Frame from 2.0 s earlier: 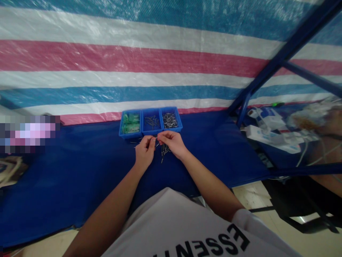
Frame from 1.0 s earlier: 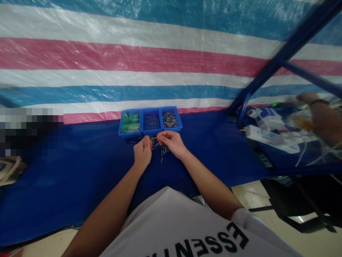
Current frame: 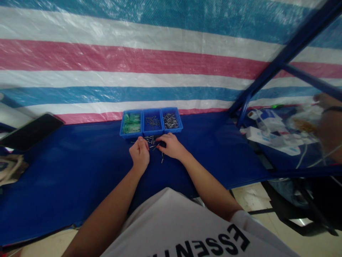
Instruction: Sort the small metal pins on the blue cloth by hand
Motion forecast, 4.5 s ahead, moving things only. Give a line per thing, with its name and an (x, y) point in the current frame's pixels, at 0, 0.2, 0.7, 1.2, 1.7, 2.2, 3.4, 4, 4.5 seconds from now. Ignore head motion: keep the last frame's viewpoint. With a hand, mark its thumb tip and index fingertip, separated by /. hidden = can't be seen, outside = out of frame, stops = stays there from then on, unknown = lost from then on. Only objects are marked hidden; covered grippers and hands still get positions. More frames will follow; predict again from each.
thin metal pin: (148, 142) (148, 142) (149, 143) (154, 138) stops
left hand: (140, 137)/(147, 149) (141, 137)/(148, 148) (143, 137)/(149, 147) (156, 140)/(155, 139) (154, 138)/(153, 138) (153, 138)/(153, 143) (153, 138)/(152, 136) (152, 137)/(153, 142) (152, 137)/(154, 140)
right hand: (157, 147)/(155, 142) (157, 146)/(156, 145) (159, 145)/(155, 146) (158, 138)/(153, 136) (158, 139)/(155, 138) (158, 136)/(158, 135) stops

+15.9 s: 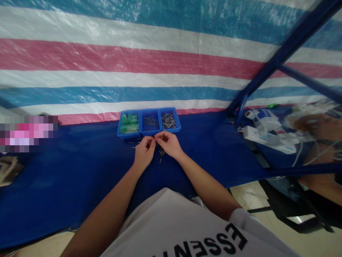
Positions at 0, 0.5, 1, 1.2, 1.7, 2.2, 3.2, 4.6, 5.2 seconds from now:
right hand: (156, 138)/(155, 138) (159, 143)/(155, 143) (160, 144)/(154, 143) (160, 143)/(154, 143) (162, 142)/(156, 141) (164, 145)/(155, 143) (161, 144)/(155, 142) (166, 143)/(157, 142) (160, 141)/(154, 134)

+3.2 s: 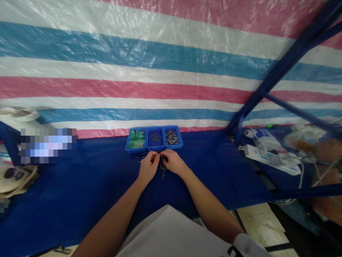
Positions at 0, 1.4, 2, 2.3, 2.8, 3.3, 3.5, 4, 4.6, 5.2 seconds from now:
right hand: (164, 158)/(158, 157) (169, 158)/(160, 156) (164, 156)/(158, 148) (161, 156)/(158, 150) (161, 153)/(160, 150) (159, 152)/(158, 153) (161, 151)/(160, 155) (159, 152)/(159, 157) (161, 149)/(163, 160) (160, 150)/(163, 159)

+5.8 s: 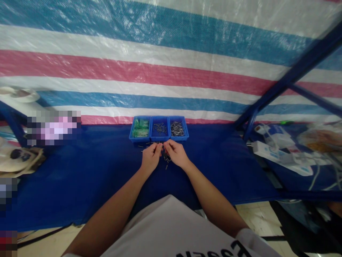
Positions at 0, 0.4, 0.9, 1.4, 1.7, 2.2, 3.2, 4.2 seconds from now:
right hand: (164, 143)/(165, 150) (165, 142)/(166, 150) (165, 140)/(168, 153) (162, 146)/(161, 146) (163, 145)/(162, 145) (164, 144)/(162, 143) (163, 145)/(161, 143) (164, 142)/(164, 142)

